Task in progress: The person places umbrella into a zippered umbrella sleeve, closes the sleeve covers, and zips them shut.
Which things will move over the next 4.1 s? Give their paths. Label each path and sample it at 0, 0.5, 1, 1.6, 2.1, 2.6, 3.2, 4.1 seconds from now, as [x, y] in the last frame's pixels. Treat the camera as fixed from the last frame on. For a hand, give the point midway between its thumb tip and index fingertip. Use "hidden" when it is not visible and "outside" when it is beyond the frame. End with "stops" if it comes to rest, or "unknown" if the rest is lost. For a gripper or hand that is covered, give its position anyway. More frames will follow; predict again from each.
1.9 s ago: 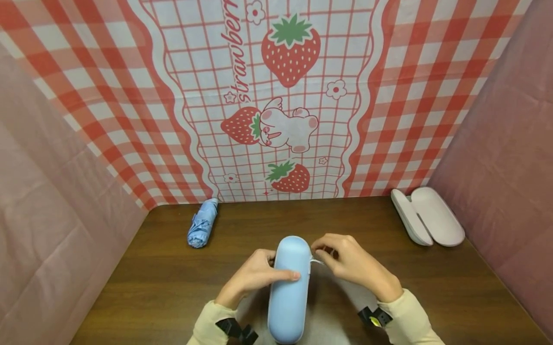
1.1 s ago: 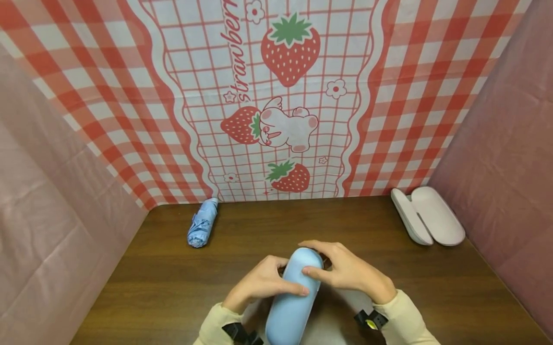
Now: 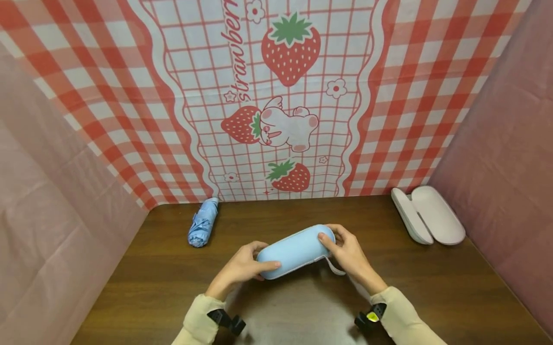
light blue zippered umbrella case: [296, 251] [285, 255] [281, 259] [272, 253] [263, 243] [259, 233] [254, 226] [253, 223]
left hand: [279, 254] [265, 236] [266, 234] [266, 230] [260, 224] [257, 216] [255, 210] [253, 208]
right hand: [324, 231] [310, 261] [298, 266] [284, 261] [273, 252] [267, 242] [260, 234] [257, 232]

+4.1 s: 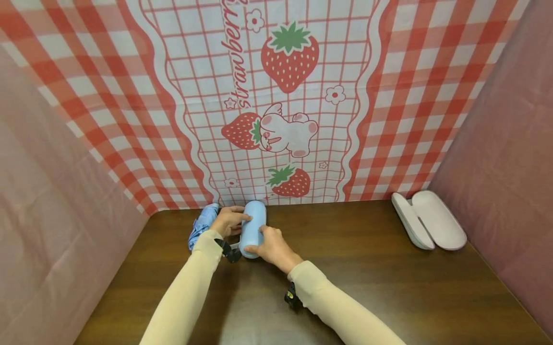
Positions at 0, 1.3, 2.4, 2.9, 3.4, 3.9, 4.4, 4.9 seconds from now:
left hand: [254, 212] [253, 212] [264, 214] [288, 230] [305, 243] [317, 248] [329, 257] [344, 265]
right hand: [258, 237] [258, 236] [277, 240] [305, 239] [326, 236] [349, 228] [378, 216] [411, 208]

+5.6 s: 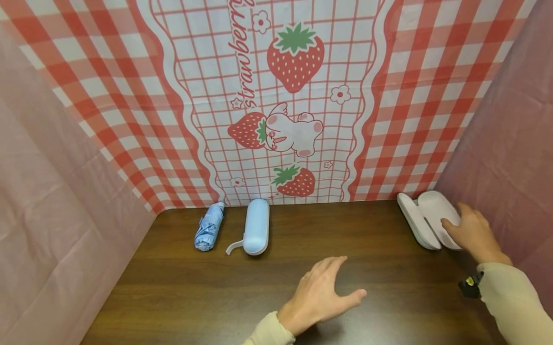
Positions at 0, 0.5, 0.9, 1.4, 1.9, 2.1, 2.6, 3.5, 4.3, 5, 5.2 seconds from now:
mint-white zippered umbrella case: [433, 220] [432, 220] [432, 221] [425, 223] [412, 231] [407, 233] [395, 243] [373, 262] [350, 271] [341, 276] [337, 276]
left hand: [359, 272] [357, 272] [357, 272] [355, 272] [349, 267] [346, 266] [344, 265] [338, 255] [323, 251] [315, 254] [313, 254]
right hand: [453, 211] [464, 221] [467, 222] [459, 226] [445, 232] [440, 234] [426, 242] [400, 261] [379, 271] [361, 254] [358, 252]

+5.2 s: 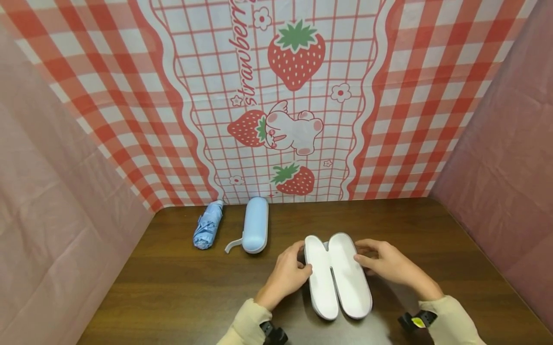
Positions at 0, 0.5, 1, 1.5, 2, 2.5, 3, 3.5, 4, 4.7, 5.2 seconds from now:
mint-white zippered umbrella case: [337, 275] [328, 277] [319, 279] [315, 281] [311, 285] [311, 288] stops
left hand: [312, 252] [304, 254] [295, 252] [291, 253] [287, 255] [288, 258] [285, 247] [256, 214] [235, 198] [220, 213] [219, 217]
right hand: [357, 250] [346, 248] [340, 253] [336, 254] [334, 258] stops

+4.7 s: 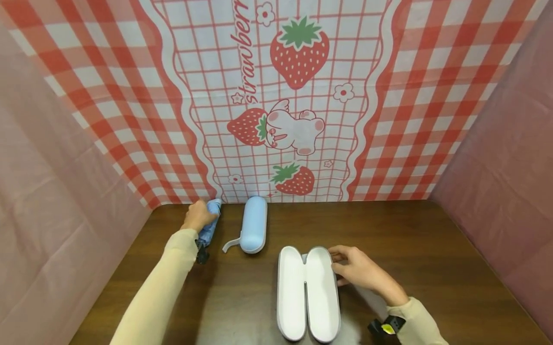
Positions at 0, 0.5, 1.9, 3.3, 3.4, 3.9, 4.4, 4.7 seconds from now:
folded blue umbrella: [208, 223] [209, 224] [222, 228] [265, 248] [267, 251] [281, 265] [289, 272] [290, 279]
left hand: [218, 212] [217, 216] [231, 220] [271, 238] [274, 239] [287, 253] [297, 264] [300, 271]

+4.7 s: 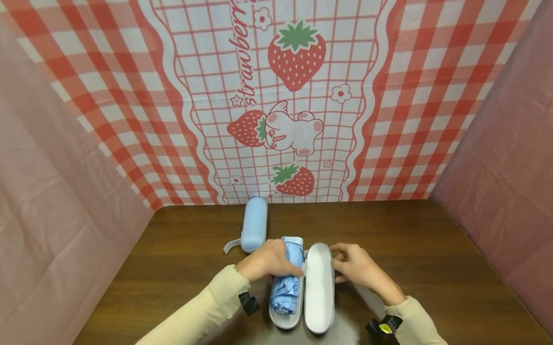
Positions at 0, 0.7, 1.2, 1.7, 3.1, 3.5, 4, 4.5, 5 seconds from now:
folded blue umbrella: [288, 276] [291, 284] stops
left hand: [299, 270] [302, 263] [309, 262] [299, 262] [289, 254] [292, 259] [291, 259] [295, 262] [301, 269]
right hand: [334, 256] [331, 251] [332, 251] [334, 248] [329, 250] [329, 252] [323, 254] [319, 259] [314, 262]

